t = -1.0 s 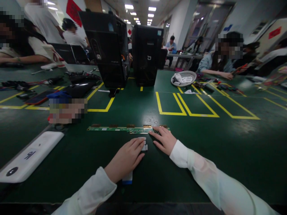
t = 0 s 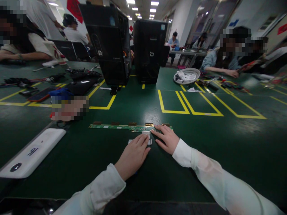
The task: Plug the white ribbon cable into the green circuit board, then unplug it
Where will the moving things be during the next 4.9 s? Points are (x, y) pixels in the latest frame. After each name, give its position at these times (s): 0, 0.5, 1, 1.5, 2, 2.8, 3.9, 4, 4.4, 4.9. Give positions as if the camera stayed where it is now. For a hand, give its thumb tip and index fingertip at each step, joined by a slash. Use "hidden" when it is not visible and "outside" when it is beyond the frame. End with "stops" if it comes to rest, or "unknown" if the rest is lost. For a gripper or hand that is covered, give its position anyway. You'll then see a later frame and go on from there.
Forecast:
white ribbon cable: (149, 142) (150, 141) (150, 142) (150, 141) (150, 142) (143, 142) (135, 149) (136, 149) (176, 152) (229, 152)
long green circuit board: (131, 127) (131, 127) (131, 127) (131, 127) (131, 127) (131, 128) (130, 129) (131, 129) (165, 131) (226, 135)
left hand: (150, 148)/(150, 137) (151, 148)/(150, 138) (151, 149)/(150, 138) (153, 153)/(151, 139) (150, 151)/(151, 138) (139, 148)/(140, 137) (112, 149)/(111, 138) stops
right hand: (156, 140)/(151, 131) (156, 140)/(151, 131) (156, 140)/(151, 131) (156, 140)/(151, 131) (156, 140)/(151, 131) (156, 140)/(151, 130) (146, 149)/(142, 136) (148, 149)/(143, 136) (186, 151)/(179, 140) (243, 159)/(235, 148)

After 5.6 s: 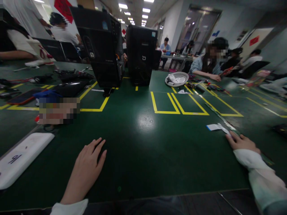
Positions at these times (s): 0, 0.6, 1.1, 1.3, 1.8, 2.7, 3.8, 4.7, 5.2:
white ribbon cable: (218, 127) (214, 127) (153, 127) (126, 143) (116, 157) stops
long green circuit board: (226, 122) (227, 122) (227, 122) (227, 122) (227, 122) (225, 123) (205, 125) (126, 128) (124, 129)
left hand: (106, 152)/(104, 140) (106, 152)/(104, 140) (106, 152)/(104, 140) (105, 151)/(104, 140) (105, 151)/(104, 141) (106, 151)/(104, 140) (106, 151)/(104, 140) (106, 152)/(104, 140) (114, 155)/(117, 142)
right hand: (227, 134)/(229, 132) (221, 130)/(224, 130) (164, 131)/(162, 124) (141, 148)/(138, 137) (136, 160)/(130, 144) (218, 125)/(225, 126) (223, 138)/(222, 132) (153, 138)/(151, 129) (149, 139)/(147, 130)

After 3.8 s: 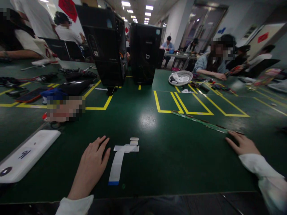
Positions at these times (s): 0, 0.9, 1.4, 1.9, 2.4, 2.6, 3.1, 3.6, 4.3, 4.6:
white ribbon cable: (120, 155) (120, 155) (120, 155) (123, 147) (145, 144) (147, 143) (149, 141) stops
long green circuit board: (209, 125) (131, 127) stops
left hand: (110, 149)/(108, 139) (110, 150)/(108, 139) (118, 153)/(120, 140) (143, 155)/(147, 143) (144, 151)/(148, 141) (147, 153)/(149, 140) (149, 149)/(149, 137) (147, 148)/(149, 137) (147, 147)/(149, 137) (149, 146)/(149, 136)
right hand: (228, 139)/(227, 133) (156, 137)/(154, 128) (153, 138)/(150, 129) (153, 139)/(150, 130) stops

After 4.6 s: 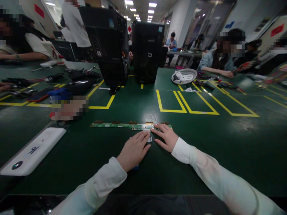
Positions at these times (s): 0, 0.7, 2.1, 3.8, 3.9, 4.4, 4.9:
white ribbon cable: (149, 139) (150, 139) (139, 147) (218, 122) (218, 122) (218, 125) (189, 119)
long green circuit board: (131, 125) (132, 125) (133, 127) (231, 123) stops
left hand: (150, 146)/(151, 135) (151, 142)/(151, 134) (112, 148)/(112, 138) stops
right hand: (155, 139)/(151, 130) (156, 139)/(151, 130) (153, 143)/(147, 133) (225, 131)/(229, 129) (224, 129)/(231, 130) (225, 129)/(229, 132) (196, 124)/(196, 119)

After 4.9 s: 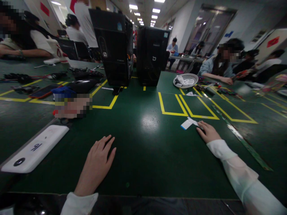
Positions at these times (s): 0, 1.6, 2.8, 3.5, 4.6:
white ribbon cable: (190, 122) (128, 154) stops
long green circuit board: (230, 127) (230, 128) (207, 132) (143, 128) (131, 125)
right hand: (197, 128)/(197, 123) (223, 127)/(231, 129) (227, 143)/(228, 137) (171, 134)/(169, 127) (155, 139)/(151, 131)

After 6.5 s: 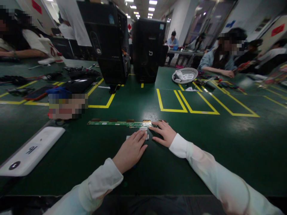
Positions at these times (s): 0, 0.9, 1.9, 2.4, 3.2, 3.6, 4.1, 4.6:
white ribbon cable: (147, 137) (147, 136) (132, 144) (133, 144) (199, 149) (226, 154) (232, 140) hidden
long green circuit board: (128, 124) (128, 124) (128, 124) (129, 124) (194, 129) (222, 133) (239, 131) hidden
left hand: (147, 146)/(149, 135) (148, 142)/(148, 133) (107, 152)/(107, 139) (108, 148)/(106, 137) stops
right hand: (153, 138)/(149, 128) (153, 138)/(149, 128) (152, 139)/(147, 128) (146, 144)/(142, 132) (211, 152)/(202, 141) (243, 162)/(233, 150) (254, 159)/(242, 155) unknown

